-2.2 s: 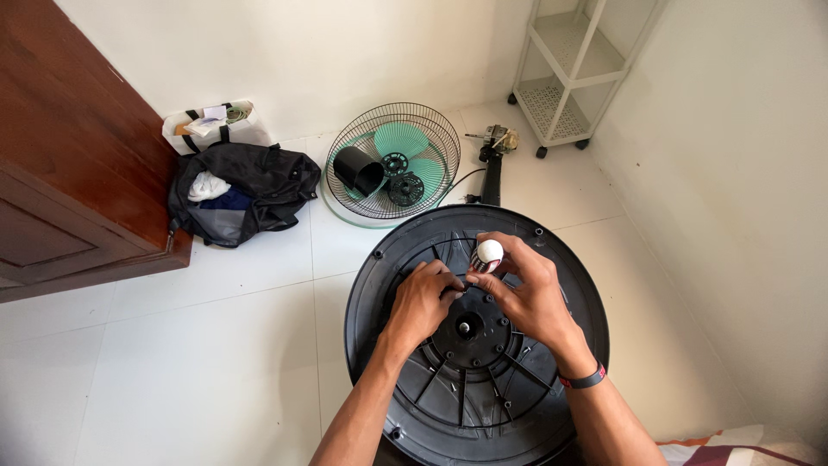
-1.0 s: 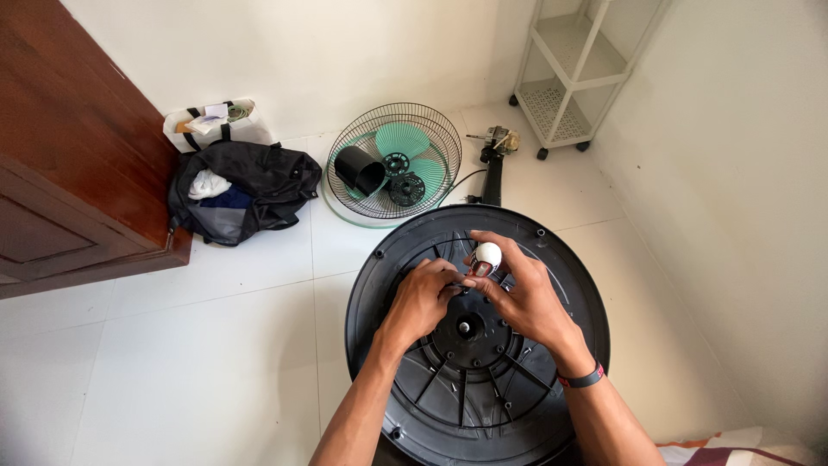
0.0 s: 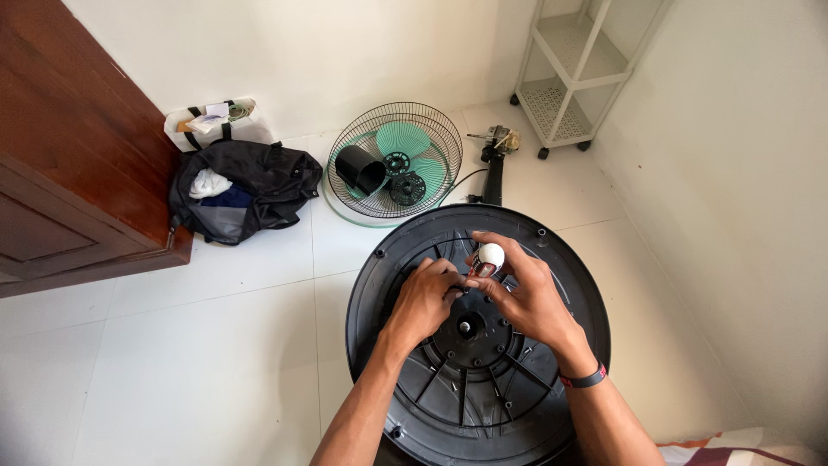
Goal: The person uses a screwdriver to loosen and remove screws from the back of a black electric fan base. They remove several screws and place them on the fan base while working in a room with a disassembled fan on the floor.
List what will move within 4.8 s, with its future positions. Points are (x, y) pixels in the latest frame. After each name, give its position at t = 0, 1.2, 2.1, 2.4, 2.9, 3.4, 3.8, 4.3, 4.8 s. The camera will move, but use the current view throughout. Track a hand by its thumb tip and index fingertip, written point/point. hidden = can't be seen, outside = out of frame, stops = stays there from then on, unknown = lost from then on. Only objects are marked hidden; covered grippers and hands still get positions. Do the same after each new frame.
red and white handled screwdriver: (488, 260) (486, 264) (527, 244) (508, 250) (452, 300) (487, 265) (495, 272) (490, 290) (523, 315)
reversible metal screwdriver shaft: hidden hidden (473, 265) (435, 248) (407, 222) (458, 248) (453, 256) (461, 278) (487, 289)
left hand: (458, 295)/(461, 284) (459, 296)/(463, 286) (459, 285)/(454, 246) (445, 254)/(456, 241) (398, 223)/(419, 240) (447, 255)/(451, 242) (426, 258)/(444, 245) (450, 278)/(461, 275) (459, 296)/(456, 278)
right hand: (471, 282)/(472, 236) (470, 287)/(471, 241) (514, 250)/(529, 224) (510, 249)/(516, 242) (453, 300)/(432, 275) (482, 270)/(478, 249) (476, 279)/(476, 255) (472, 297)/(471, 271) (517, 323)/(501, 291)

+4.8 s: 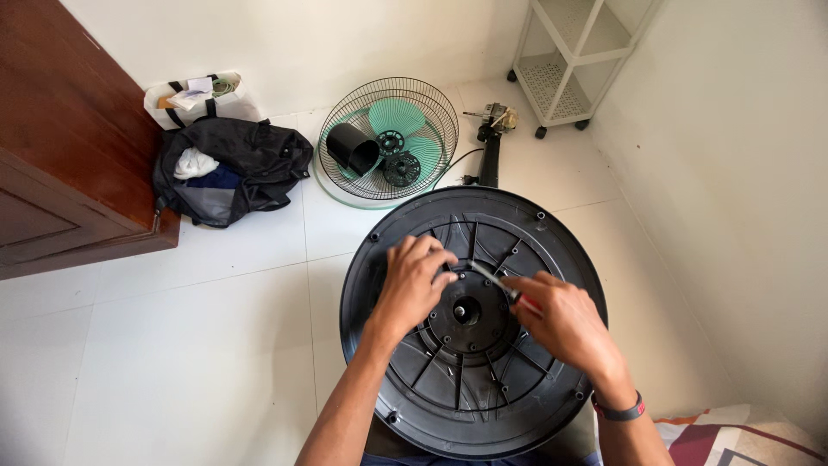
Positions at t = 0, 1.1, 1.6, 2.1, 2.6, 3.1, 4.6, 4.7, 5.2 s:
red and white handled screwdriver: (523, 300) (516, 312) (516, 318) (527, 332) (513, 325) (530, 334) stops
reversible metal screwdriver shaft: (486, 274) (484, 290) stops
right hand: (516, 308)/(500, 276) (505, 312)/(497, 295) (505, 315)/(493, 299) (511, 311)/(497, 298) (495, 316)/(488, 298) (507, 308)/(489, 301) (514, 306)/(490, 300) stops

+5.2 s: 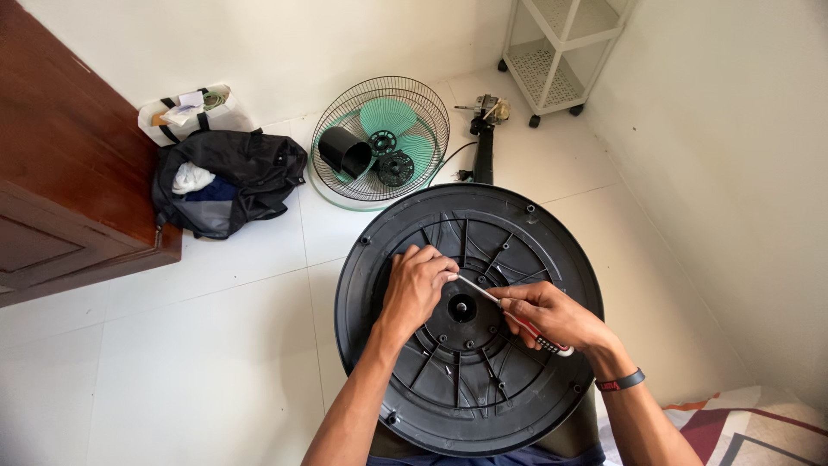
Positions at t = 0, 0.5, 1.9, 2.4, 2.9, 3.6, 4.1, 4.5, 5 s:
red and white handled screwdriver: (525, 325) (527, 326) (519, 305) (501, 296) (488, 298) (510, 273) (509, 291) (508, 290) (492, 293)
reversible metal screwdriver shaft: (477, 287) (479, 287) (487, 251) (467, 233) (447, 240) (474, 258) (480, 285) (464, 270) (458, 272)
left hand: (453, 274)/(456, 271) (454, 269)/(454, 270) (446, 251)/(452, 240) (463, 244)/(470, 231) (454, 248)/(466, 252) (458, 262)/(472, 248) (469, 283)/(487, 273) (452, 245)/(451, 235) (445, 246)/(447, 232)
right hand: (508, 302)/(485, 293) (510, 302)/(488, 295) (512, 281)/(496, 261) (493, 267)/(479, 260) (477, 280)/(463, 266) (501, 276)/(496, 255) (488, 299)/(492, 275) (488, 296)/(488, 275) (477, 296)/(476, 279)

